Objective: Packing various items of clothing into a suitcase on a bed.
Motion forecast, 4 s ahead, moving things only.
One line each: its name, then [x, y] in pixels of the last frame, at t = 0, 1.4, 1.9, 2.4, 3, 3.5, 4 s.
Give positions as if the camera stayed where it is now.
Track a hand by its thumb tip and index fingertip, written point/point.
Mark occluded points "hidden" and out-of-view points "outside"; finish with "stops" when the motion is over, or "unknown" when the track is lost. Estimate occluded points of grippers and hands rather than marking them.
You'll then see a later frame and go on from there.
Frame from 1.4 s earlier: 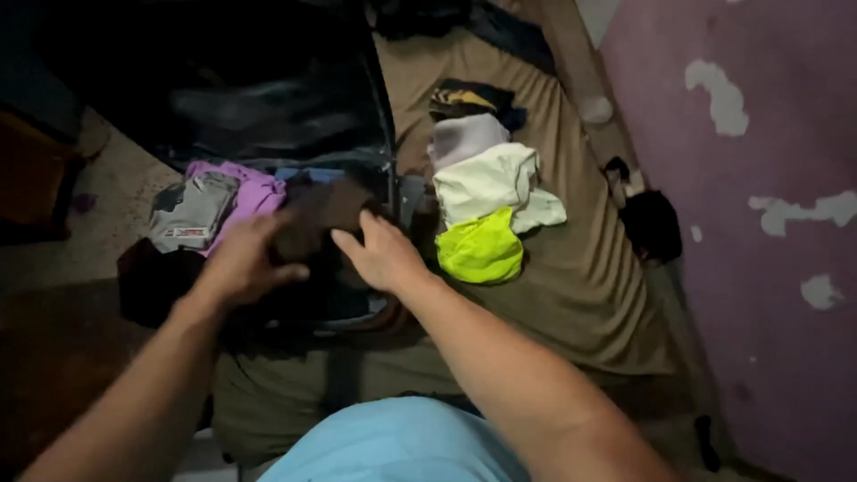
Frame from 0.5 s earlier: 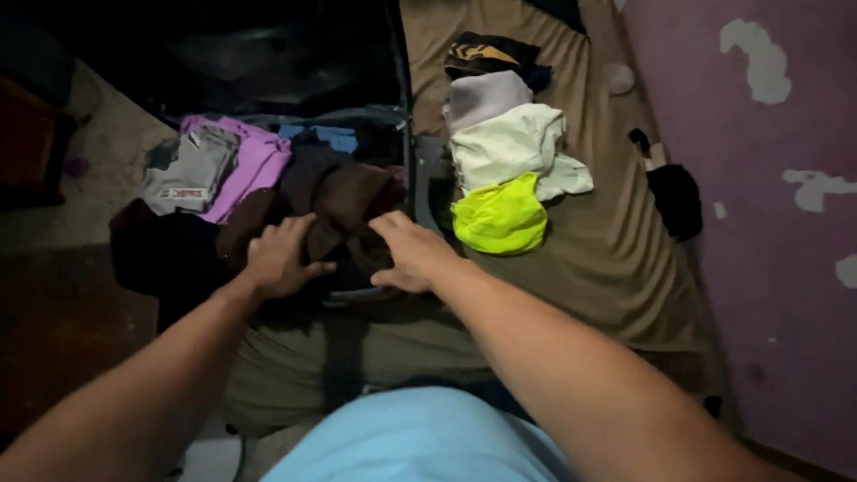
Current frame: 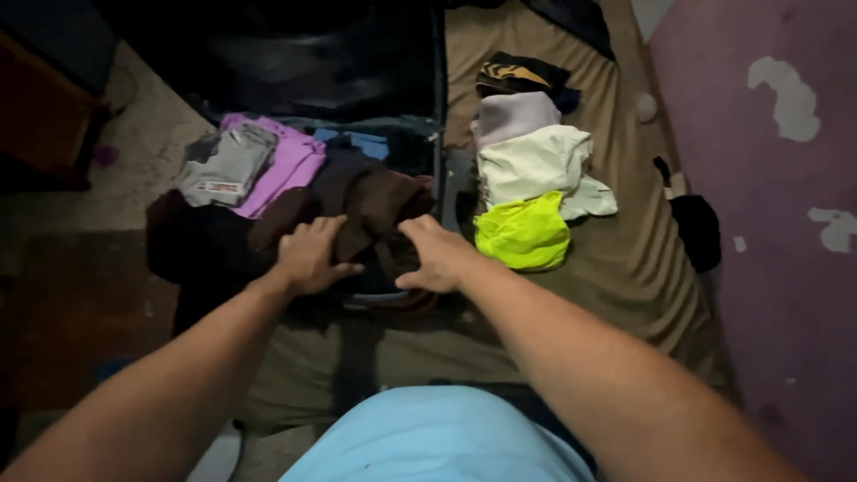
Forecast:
brown sequined garment: [359, 212] [365, 121] [383, 133] [371, 141] [349, 138] [328, 130] [298, 138]
left hand: [357, 271]/[341, 215] [284, 168]/[278, 124] [349, 223]/[329, 159] [309, 124]/[311, 109] [294, 103]/[284, 86] [120, 69]/[142, 85] [192, 25]/[215, 31]
right hand: [402, 284]/[402, 224] [425, 72]/[378, 64] [447, 72]/[393, 66] [440, 79]/[388, 68] [416, 87]/[371, 81] [466, 63]/[416, 52] [331, 181]/[331, 136]

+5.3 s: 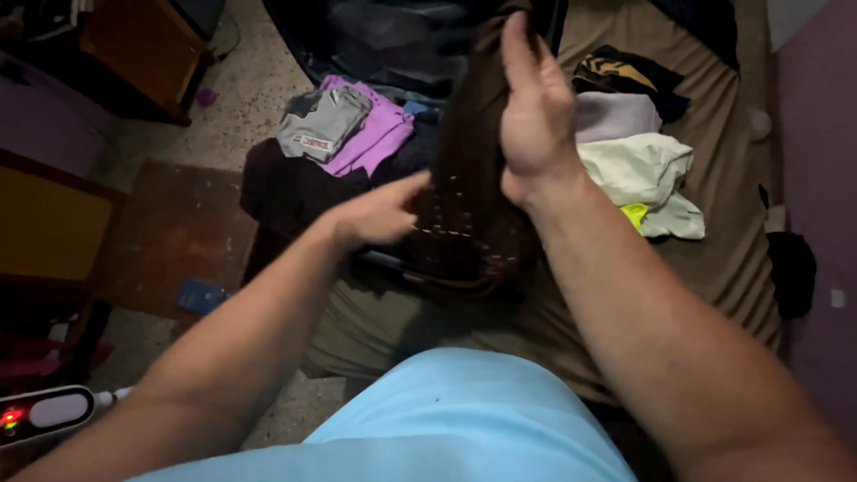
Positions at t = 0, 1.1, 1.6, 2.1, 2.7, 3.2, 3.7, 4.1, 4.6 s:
brown sequined garment: [469, 181] [410, 126] [381, 101] [432, 69] [427, 173] [442, 191] [450, 195] stops
left hand: [445, 220]/[461, 185] [329, 6]/[339, 31] unknown
right hand: [523, 24]/[487, 27] [539, 106]/[562, 107] [430, 153]/[458, 84] [511, 87]/[515, 26] [478, 164]/[481, 136] [465, 199]/[465, 153] [467, 203]/[469, 170] [470, 186]/[471, 166] [466, 205]/[476, 167]

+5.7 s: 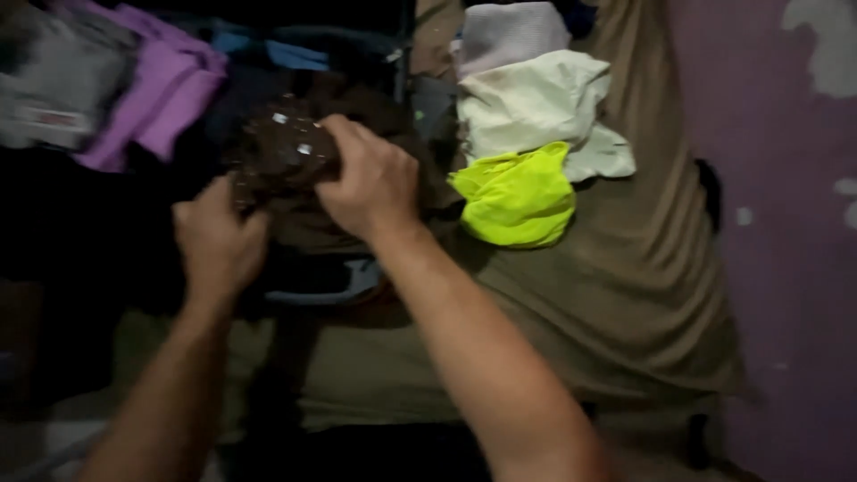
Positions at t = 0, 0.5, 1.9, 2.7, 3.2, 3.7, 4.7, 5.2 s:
brown sequined garment: [305, 161] [320, 163] [316, 155] [316, 155] [341, 216] [294, 235] [305, 200] [230, 47]
open black suitcase: [221, 100] [197, 116] [180, 98] [139, 163] [152, 181] [66, 261] stops
left hand: [262, 209]/[255, 175] [294, 309]/[269, 215] [231, 283]/[186, 250] [278, 367]/[219, 366] [284, 384]/[227, 368] [161, 290]/[140, 245] [136, 182]/[113, 136] unknown
right hand: [324, 167]/[320, 124] [349, 180]/[333, 131] [297, 283]/[295, 254] [327, 364]/[336, 346] [310, 329]/[306, 271] [309, 281]/[324, 259] [331, 212]/[336, 168] [183, 267]/[195, 178]

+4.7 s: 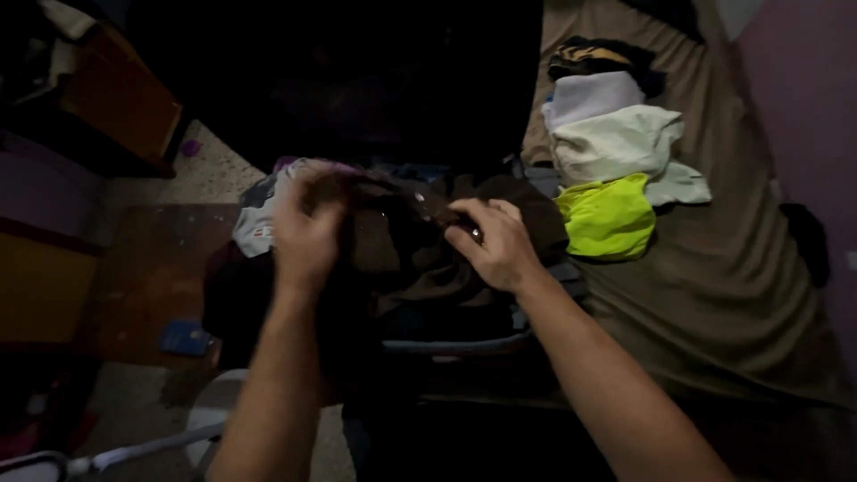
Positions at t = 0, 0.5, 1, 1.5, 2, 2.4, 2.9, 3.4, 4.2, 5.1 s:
brown sequined garment: [422, 234] [402, 121] [466, 205] [427, 230] [429, 193] [462, 197] [480, 195] [455, 217] [694, 201] [662, 251]
left hand: [337, 198]/[332, 169] [199, 110]/[190, 68] [354, 249]/[358, 220] [401, 231]/[390, 198] [424, 198]/[410, 129] [477, 234]/[435, 161] [435, 219]/[423, 187] [438, 225]/[429, 202] [417, 219]/[422, 192] [425, 228]/[436, 206]
right hand: [448, 234]/[454, 205] [349, 259]/[363, 203] [514, 190]/[473, 173] [492, 198]/[484, 173] [449, 256]/[474, 187] [477, 224]/[473, 202] [502, 216]/[484, 201] [485, 218]/[479, 196] [733, 188]/[724, 176] [630, 239]/[640, 216]

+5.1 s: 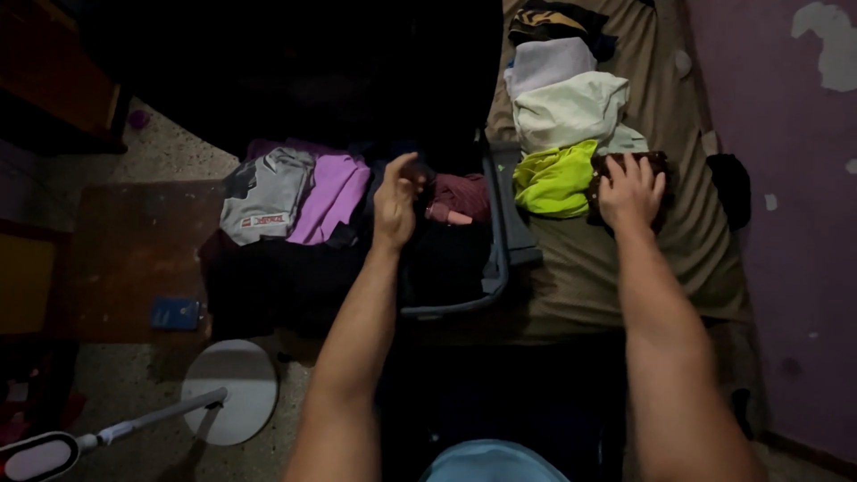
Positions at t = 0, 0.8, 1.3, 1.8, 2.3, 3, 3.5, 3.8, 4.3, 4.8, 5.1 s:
gray printed shirt: [266, 195] [266, 195] [266, 195] [287, 160] [477, 158] [475, 163] [414, 171] [437, 178] [453, 187] [450, 177] [443, 177]
left hand: [405, 178]/[413, 155] [459, 208]/[444, 204] [459, 209]/[439, 206] [461, 214]/[446, 204] [412, 182]/[394, 140] [424, 183]/[414, 155] [431, 185]/[396, 162] [435, 186]/[388, 157] [433, 181]/[419, 155] [420, 172]/[419, 157] [407, 171]/[412, 152]
right hand: [602, 178]/[612, 155] [446, 199]/[442, 177] [283, 206]/[258, 198] [359, 158]/[333, 128] [543, 163]/[520, 160] [542, 160]/[519, 137] [417, 229]/[416, 150] [438, 204]/[440, 157] [487, 189]/[477, 158] [464, 199]/[500, 141] [425, 232]/[427, 161]

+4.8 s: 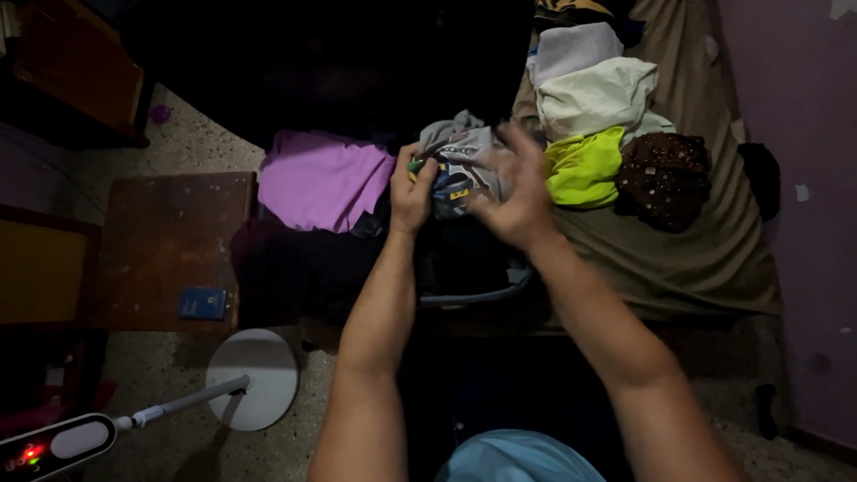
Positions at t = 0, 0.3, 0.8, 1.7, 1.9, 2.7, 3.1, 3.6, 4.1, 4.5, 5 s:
gray printed shirt: [461, 165] [454, 165] [443, 162] [639, 49] [608, 60] [578, 113] stops
purple garment: [324, 181] [324, 181] [324, 181] [324, 181] [324, 181] [324, 181] [324, 181] [320, 164] [315, 156] [318, 171] [355, 156]
left hand: [430, 162]/[429, 147] [416, 161]/[422, 142] [384, 153]/[414, 128] [409, 157]/[437, 136] [411, 155]/[439, 137] [467, 193]/[463, 194] [466, 200]/[459, 201] [471, 206]/[461, 209] [472, 202]/[458, 206] [473, 203]/[457, 205] [456, 207]/[461, 193]
right hand: [475, 188]/[512, 127] [436, 222]/[437, 150] [464, 185]/[455, 143] [655, 67]/[674, 22] [616, 81]/[599, 50] [524, 127]/[525, 111] [358, 220]/[321, 192] [365, 187]/[352, 176] [348, 223]/[326, 184] [364, 218]/[343, 198] [444, 165]/[429, 135]

